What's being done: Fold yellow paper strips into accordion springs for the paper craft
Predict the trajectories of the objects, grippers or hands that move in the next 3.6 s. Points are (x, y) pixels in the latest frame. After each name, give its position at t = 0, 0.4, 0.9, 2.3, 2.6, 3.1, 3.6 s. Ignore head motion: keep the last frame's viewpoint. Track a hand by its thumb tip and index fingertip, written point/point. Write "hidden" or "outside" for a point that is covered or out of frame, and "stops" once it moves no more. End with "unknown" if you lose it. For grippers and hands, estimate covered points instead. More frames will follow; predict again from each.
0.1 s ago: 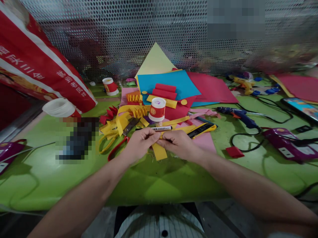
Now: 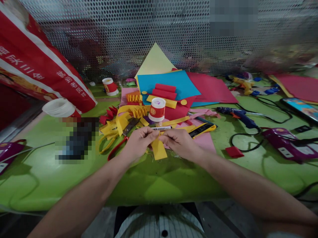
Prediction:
yellow folded paper strip spring: (159, 144) (159, 136) (159, 135) (160, 135) (161, 131) (158, 135) (161, 136)
left hand: (161, 132)/(155, 140) (162, 131)/(156, 137) (162, 136)/(161, 138) (166, 142)/(163, 127) (165, 139)/(161, 124) (164, 143)/(156, 119) (159, 143)/(157, 119)
right hand: (160, 136)/(167, 144) (160, 139)/(160, 140) (162, 139)/(165, 140) (160, 135)/(163, 146) (159, 134)/(165, 141) (161, 144)/(153, 130) (162, 142)/(158, 130)

